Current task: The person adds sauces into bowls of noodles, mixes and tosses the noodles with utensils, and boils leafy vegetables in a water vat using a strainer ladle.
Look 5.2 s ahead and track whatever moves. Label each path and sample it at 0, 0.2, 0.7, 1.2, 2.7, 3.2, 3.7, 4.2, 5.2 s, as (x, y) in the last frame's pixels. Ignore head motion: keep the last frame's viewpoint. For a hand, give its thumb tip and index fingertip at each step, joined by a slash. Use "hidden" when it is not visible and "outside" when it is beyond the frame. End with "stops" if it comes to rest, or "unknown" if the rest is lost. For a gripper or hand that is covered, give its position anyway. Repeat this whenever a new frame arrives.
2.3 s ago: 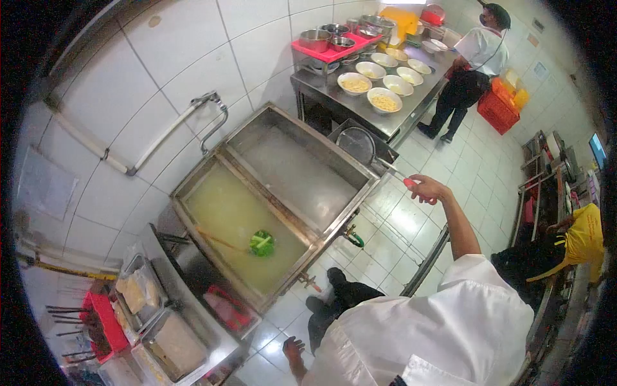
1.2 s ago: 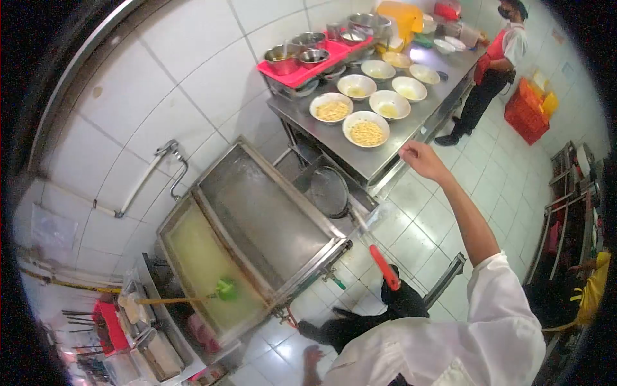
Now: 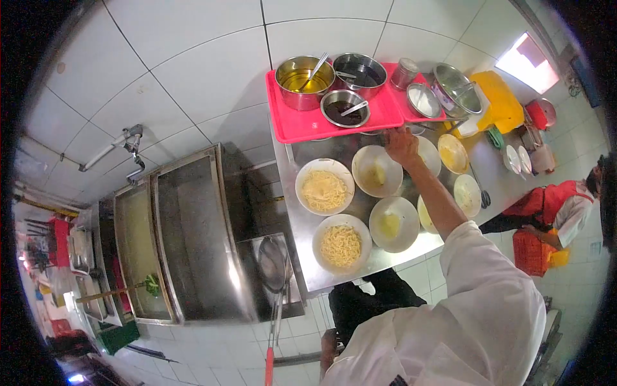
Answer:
small steel pot of dark sauce: (344, 109) (344, 109) (344, 109) (344, 109) (330, 186) (329, 206) (305, 228) (323, 234) (324, 232)
metal sauce spoon: (354, 108) (354, 108) (354, 108) (354, 108) (345, 169) (339, 190) (346, 180) (336, 222) (349, 213)
left hand: (336, 330)/(338, 327) (340, 329)/(340, 325) (348, 308)/(352, 310) (338, 286)/(343, 293) (312, 198)/(314, 207) (314, 218)/(313, 225) (292, 245)/(292, 250) (307, 248)/(306, 253) (304, 250)/(305, 256)
right hand: (388, 133)/(393, 123) (376, 136)/(379, 127) (331, 122)/(331, 115) (360, 159)/(358, 152) (364, 151)/(367, 159) (355, 172)/(356, 182) (357, 166)/(361, 171) (346, 210)/(350, 213) (372, 197)/(372, 201)

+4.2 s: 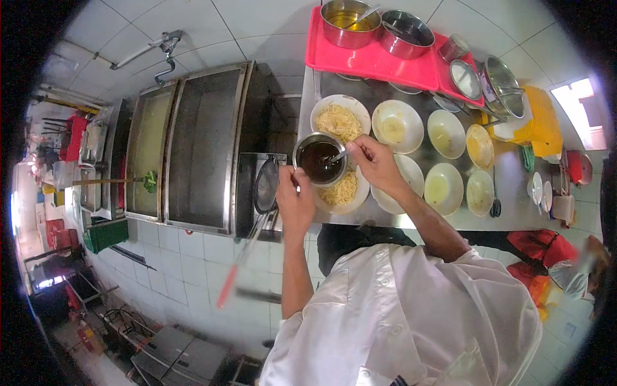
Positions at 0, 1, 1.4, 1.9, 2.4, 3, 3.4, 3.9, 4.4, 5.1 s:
small steel pot of dark sauce: (320, 160) (321, 157) (379, 74) (385, 54) stops
metal sauce spoon: (338, 155) (351, 145) (389, 79) (390, 54) stops
left hand: (300, 167)/(298, 173) (295, 166)/(295, 174) (359, 73)/(354, 81) (371, 46)/(360, 53) (355, 51)/(344, 59) (319, 249)/(321, 252) (317, 291)/(312, 292) (303, 273)/(308, 274) (305, 277)/(311, 279) (304, 280)/(309, 281)
right hand: (351, 145)/(354, 150) (378, 134)/(377, 141) (438, 120)/(429, 126) (390, 103)/(390, 97) (381, 88)/(381, 83) (376, 120)/(373, 115) (364, 128)/(367, 124) (364, 115)/(364, 117) (365, 112)/(369, 108) (356, 116)/(357, 118)

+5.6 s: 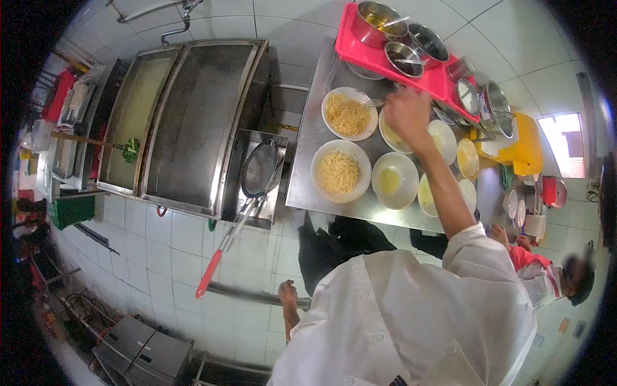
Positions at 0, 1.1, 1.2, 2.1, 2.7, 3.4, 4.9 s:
metal fork: (376, 102) (382, 100) (363, 114) (366, 110) (363, 113) (368, 115) (386, 101)
left hand: (288, 278)/(292, 279) (284, 278)/(288, 279) (286, 278)/(290, 279) (281, 277)/(286, 277) (274, 274)/(278, 272) stops
right hand: (390, 101)/(394, 100) (393, 100)/(399, 102) (371, 112)/(379, 110) (375, 107)/(372, 110) (370, 109)/(368, 113) (381, 111)/(388, 108) (404, 103)/(406, 101)

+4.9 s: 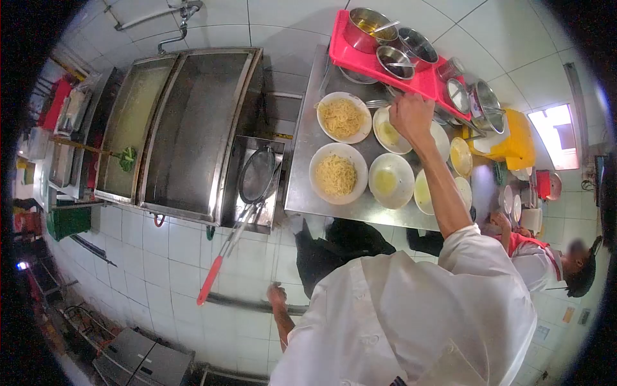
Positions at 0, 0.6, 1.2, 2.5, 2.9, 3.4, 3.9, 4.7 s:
metal fork: (380, 103) (369, 107) (357, 118) (388, 110) (362, 168) (373, 161) (379, 165) (382, 196)
right hand: (397, 104)/(399, 103) (375, 106)/(372, 110) (366, 116)/(366, 120) (402, 115)/(404, 112) (369, 163)/(366, 162) (391, 164)/(391, 167) (397, 168)/(398, 171) (395, 197)/(396, 200)

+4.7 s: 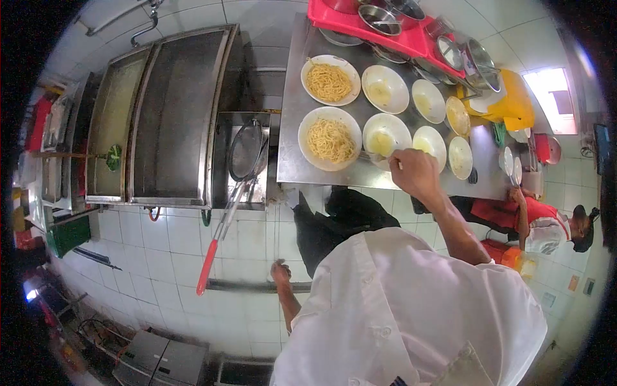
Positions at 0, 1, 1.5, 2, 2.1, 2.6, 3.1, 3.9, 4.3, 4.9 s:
metal fork: (379, 157) (357, 123) (359, 125) (357, 121) (356, 113) (358, 117) (355, 127) (350, 129) (364, 126) (356, 141)
left hand: (277, 258)/(283, 258) (276, 262)/(280, 259) (277, 262)/(282, 259) (274, 260)/(279, 258) (276, 262)/(281, 260) (278, 261)/(282, 258) (276, 260)/(281, 258) (272, 248)/(277, 246) (276, 258)/(281, 257) (273, 254)/(278, 254)
right hand: (393, 157)/(395, 160) (374, 119)/(377, 119) (373, 120)/(376, 121) (370, 121)/(371, 121) (375, 108)/(378, 108) (377, 112)/(382, 113) (373, 123)/(376, 121) (360, 121)/(362, 124) (385, 118)/(390, 119) (368, 140)/(375, 144)

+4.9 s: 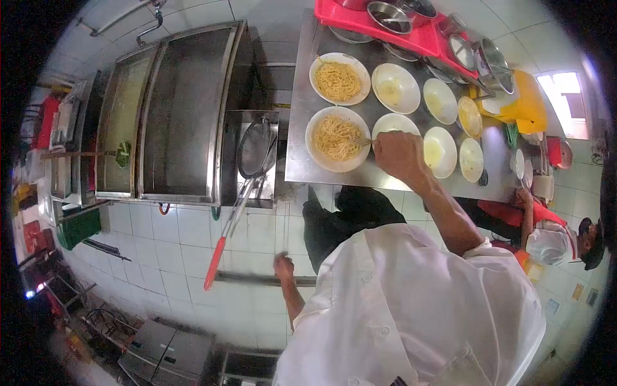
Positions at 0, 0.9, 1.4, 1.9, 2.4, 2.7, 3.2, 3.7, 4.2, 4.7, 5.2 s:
metal fork: (364, 142) (363, 110) (390, 118) (369, 124) (363, 128) (421, 130) (508, 143) (546, 171) (536, 171) (527, 174) (539, 169)
white bowl of noodles: (337, 139) (337, 139) (337, 139) (337, 139) (337, 139) (338, 147) (456, 137) (517, 159) (526, 156) (528, 157) (532, 154)
left hand: (281, 250)/(286, 250) (309, 71)/(314, 80) (306, 60)/(322, 73) (301, 83)/(303, 94) (334, 168)/(327, 141) (339, 171)/(334, 150) (464, 134)/(448, 120) (524, 151)/(519, 149) (533, 150)/(531, 147) (533, 155)/(534, 149) (535, 155)/(539, 148)
right hand: (377, 142)/(384, 146) (385, 106)/(386, 107) (413, 132)/(416, 130) (389, 135)/(391, 136) (368, 130)/(372, 129) (376, 141)/(379, 141) (513, 150)/(512, 150) (547, 180)/(546, 179) (536, 178)/(536, 176) (529, 179)/(528, 177) (541, 179)/(540, 178)

